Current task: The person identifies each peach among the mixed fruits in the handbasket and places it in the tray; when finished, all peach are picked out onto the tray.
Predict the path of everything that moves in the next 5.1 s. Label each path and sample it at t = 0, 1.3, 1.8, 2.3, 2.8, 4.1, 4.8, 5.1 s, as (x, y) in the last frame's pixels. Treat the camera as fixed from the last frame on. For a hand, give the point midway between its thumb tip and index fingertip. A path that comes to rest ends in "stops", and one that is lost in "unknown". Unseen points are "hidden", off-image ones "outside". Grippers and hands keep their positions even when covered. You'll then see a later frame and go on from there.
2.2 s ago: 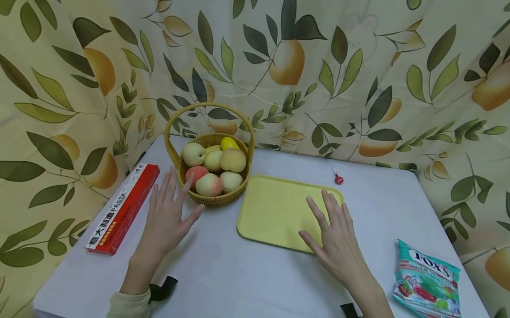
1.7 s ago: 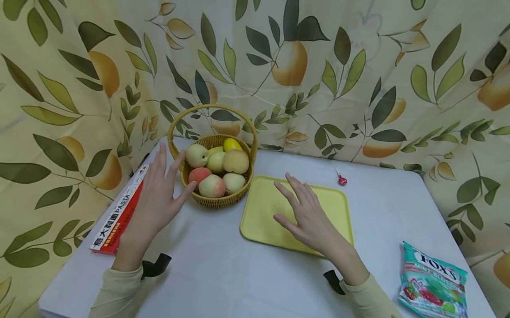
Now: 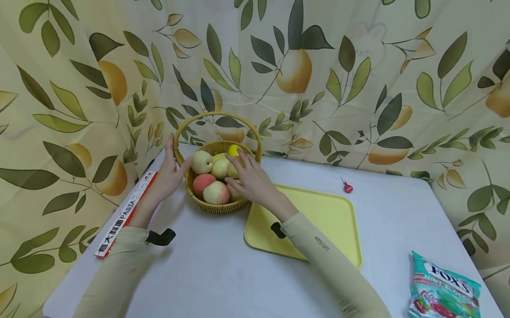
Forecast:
yellowish peach with pink tip: (236, 168) (234, 169) (239, 174) (253, 180) (271, 181) (273, 190) (278, 190) (278, 190)
right hand: (235, 166) (236, 168) (241, 173) (256, 179) (273, 180) (276, 188) (251, 189) (218, 188)

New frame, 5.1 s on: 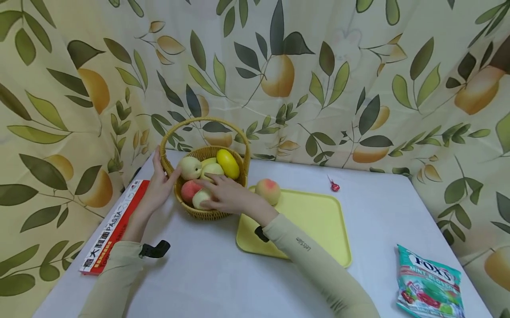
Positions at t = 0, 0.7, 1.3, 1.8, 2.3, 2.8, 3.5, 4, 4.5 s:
pale peach with pink blush: (204, 200) (205, 200) (222, 195) (262, 203) (299, 203) stops
right hand: (207, 192) (205, 200) (224, 195) (262, 204) (302, 203) (303, 197) (301, 196) (260, 192) (224, 193)

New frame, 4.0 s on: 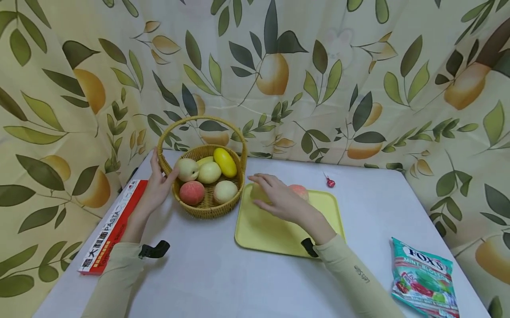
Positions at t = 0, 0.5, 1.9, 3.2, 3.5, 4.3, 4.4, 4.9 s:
pale peach with pink blush: (226, 192) hidden (223, 191) (322, 205) (322, 204) (323, 204) (323, 204) (328, 204)
right hand: (257, 189) (221, 191) (225, 193) (324, 203) (324, 203) (325, 200) (323, 200) (286, 190)

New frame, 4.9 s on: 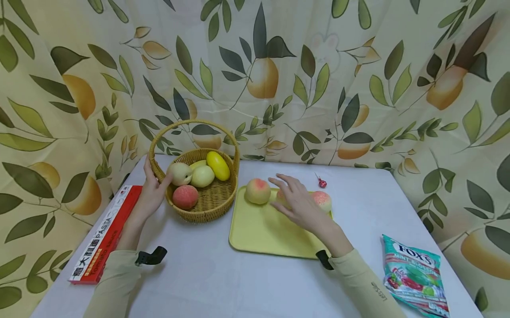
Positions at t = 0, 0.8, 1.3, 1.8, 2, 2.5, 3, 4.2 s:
pale peach with pink blush: (179, 173) (179, 173) (179, 175) (178, 177) (181, 178) (204, 174) (245, 193) (254, 227)
right hand: (279, 191) (200, 176) (172, 170) (181, 178) (185, 179) (205, 176) (246, 195) (256, 229)

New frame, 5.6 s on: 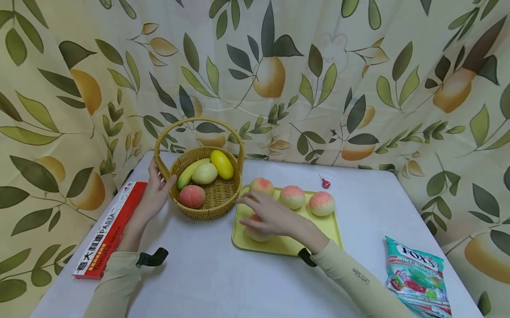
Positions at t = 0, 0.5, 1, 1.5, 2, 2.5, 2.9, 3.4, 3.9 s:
red peach: (191, 197) (191, 197) (189, 196) (203, 198) (225, 186) (276, 197) (295, 219) (298, 225) (299, 223)
right hand: (246, 211) (202, 190) (197, 198) (208, 200) (228, 190) (277, 201) (296, 222) (299, 226) (298, 226)

